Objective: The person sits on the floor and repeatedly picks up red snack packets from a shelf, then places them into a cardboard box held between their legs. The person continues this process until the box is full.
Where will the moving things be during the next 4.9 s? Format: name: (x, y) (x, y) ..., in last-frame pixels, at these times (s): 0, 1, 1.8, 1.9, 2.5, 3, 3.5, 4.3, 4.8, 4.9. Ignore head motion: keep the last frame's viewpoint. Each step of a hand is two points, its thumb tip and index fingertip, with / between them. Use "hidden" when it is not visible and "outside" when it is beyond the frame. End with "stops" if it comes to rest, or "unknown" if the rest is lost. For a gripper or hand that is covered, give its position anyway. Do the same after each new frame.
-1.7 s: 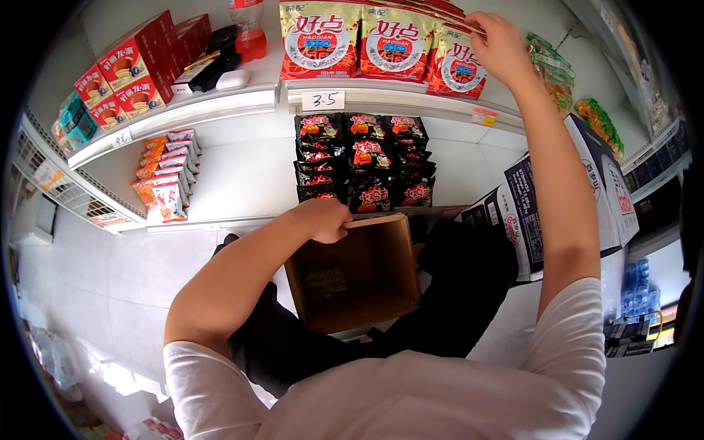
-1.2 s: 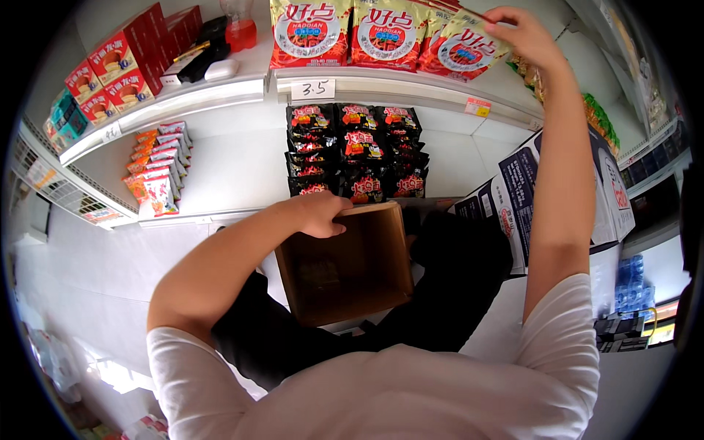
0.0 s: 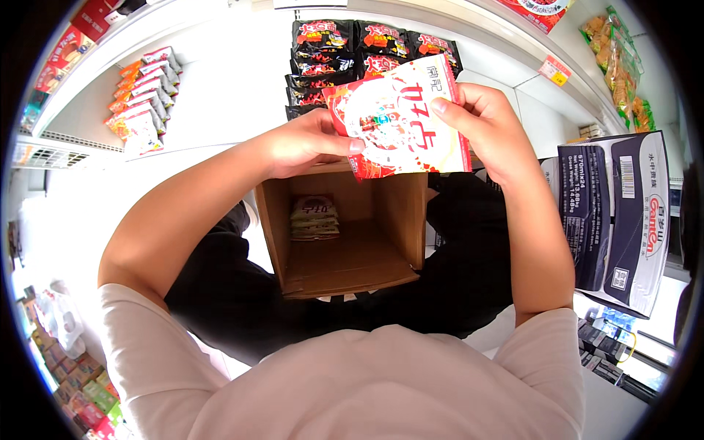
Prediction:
red and gold snack packet: (398, 119) (432, 162) (336, 178) hidden hidden hidden hidden hidden hidden hidden
left hand: (366, 144)/(379, 133) (363, 174)/(375, 157) (336, 165)/(337, 158) (335, 165)/(339, 158) (336, 178)/(333, 173) (338, 176)/(336, 170) (333, 180)/(338, 164) (356, 165)/(345, 160) (357, 171)/(345, 159) (356, 174)/(345, 161)
right hand: (433, 103)/(429, 112) (451, 137)/(436, 135) (339, 178)/(342, 176) (334, 180)/(334, 180) (332, 165)/(334, 169) (325, 181)/(320, 181) (324, 171)/(322, 162) outside unknown

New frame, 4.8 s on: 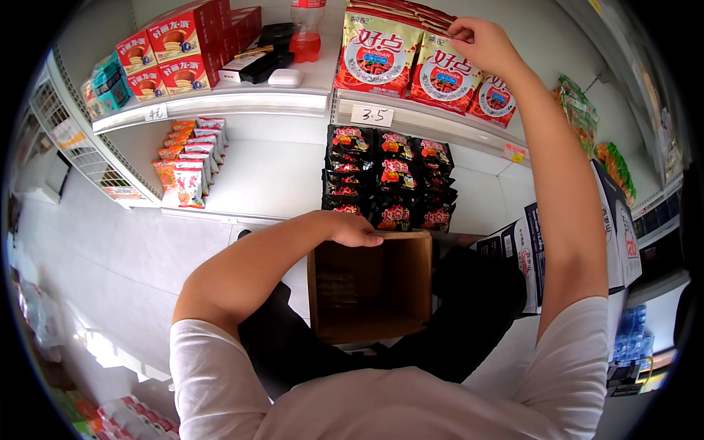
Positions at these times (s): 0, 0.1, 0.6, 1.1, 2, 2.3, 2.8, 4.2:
red and gold snack packet: (445, 74) (448, 74) (482, 72) (414, 199) (409, 203) (411, 204) (418, 233) (379, 265)
left hand: (382, 242)/(370, 237) (382, 244)/(370, 238) (385, 250)/(383, 235) (386, 228)/(393, 225) (378, 214)/(383, 226) (378, 215)/(383, 223) (387, 231)/(392, 229) (368, 237)/(371, 233)
right hand: (455, 43)/(454, 34) (455, 45)/(455, 37) (513, 46)/(515, 44) (441, 178)/(443, 179) (441, 186)/(446, 191) (441, 194)/(447, 198) (431, 209)/(440, 211) (389, 258)/(387, 259)

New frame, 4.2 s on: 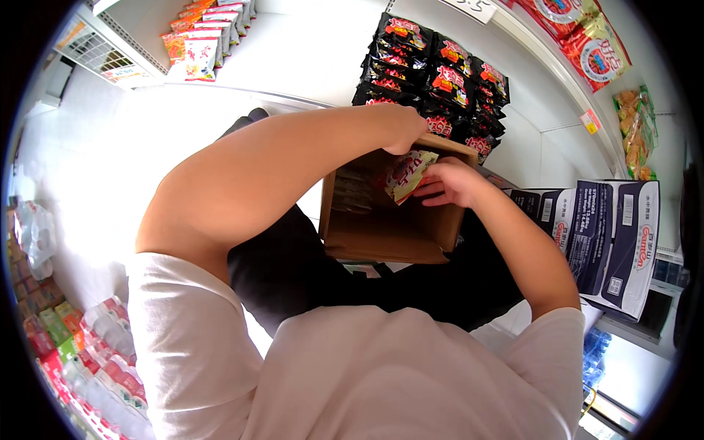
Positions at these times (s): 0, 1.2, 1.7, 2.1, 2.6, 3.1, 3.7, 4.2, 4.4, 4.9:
red and gold snack packet: (596, 53) (596, 53) (596, 53) (596, 53) (596, 52) (594, 54) (534, 108) (477, 130) (483, 132) (487, 133)
left hand: (407, 140)/(410, 137) (386, 148)/(409, 140) (384, 147)/(406, 140) (395, 144)/(410, 138) (395, 142)/(405, 136) (396, 143)/(402, 137) (426, 155)/(449, 136) (438, 128)/(436, 121) (437, 126)/(436, 123) (430, 117)/(434, 120)
right hand: (424, 171)/(419, 172) (375, 158)/(369, 158) (361, 167)/(365, 167) (391, 198)/(396, 188) (610, 35)/(613, 28) (602, 68)/(605, 42) (543, 119)/(541, 96) (492, 118)/(490, 125) (498, 116)/(506, 130) (505, 114)/(507, 126)

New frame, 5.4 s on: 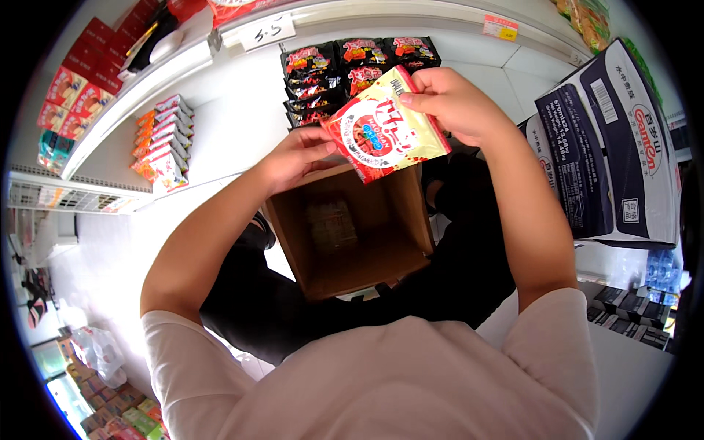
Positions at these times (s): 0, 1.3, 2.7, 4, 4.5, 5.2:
red and gold snack packet: (244, 9) (244, 9) (244, 9) outside outside (358, 115)
left hand: (335, 144)/(342, 142) (317, 183)/(324, 172) (323, 189)/(325, 177) (358, 173)/(360, 159) (355, 180)/(362, 158) (346, 174)/(362, 136)
right hand: (399, 97)/(408, 105) (339, 185)/(332, 187) (354, 226)/(372, 215) outside outside (393, 82)/(396, 87)

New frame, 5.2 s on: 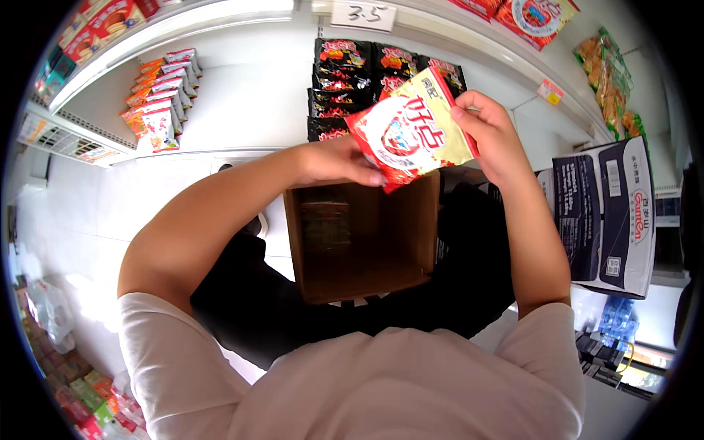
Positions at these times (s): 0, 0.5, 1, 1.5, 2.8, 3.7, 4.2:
red and gold snack packet: (412, 130) (389, 139) (393, 140) (409, 148) (372, 214) (327, 196) hidden
left hand: (381, 183)/(395, 148) (372, 164)/(382, 143) (375, 165)/(386, 151) (364, 150)/(369, 153) (340, 180)/(349, 168) (333, 175)/(339, 168) (327, 179)/(339, 174)
right hand: (453, 110)/(453, 114) (435, 132)/(454, 148) (444, 129)/(433, 131) (455, 124)/(456, 135) (374, 210)/(372, 211) (338, 190)/(340, 198) (331, 170)/(332, 168)

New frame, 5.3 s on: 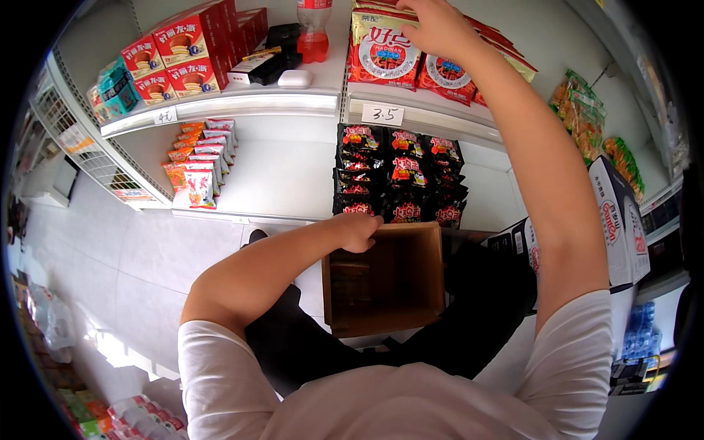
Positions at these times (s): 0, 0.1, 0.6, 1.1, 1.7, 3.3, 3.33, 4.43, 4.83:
red and gold snack packet: (385, 51) (387, 50) (385, 51) (403, 77) (400, 209) (356, 252) (357, 251) (349, 253) (351, 251)
left hand: (371, 243)/(374, 228) (373, 244)/(375, 229) (373, 244)/(376, 228) (380, 249)/(395, 225) (380, 225)/(386, 209) (369, 231)/(384, 226) (369, 231)/(384, 226) (364, 229)/(380, 221) (360, 226)/(373, 217)
right hand: (405, 23)/(404, 8) (406, 23)/(402, 10) (395, 16)/(393, 12) (427, 35)/(430, 35) (423, 197)/(428, 203) (376, 240)/(371, 238) (371, 239)/(366, 238) (364, 260)/(363, 256) (371, 250)/(369, 249)

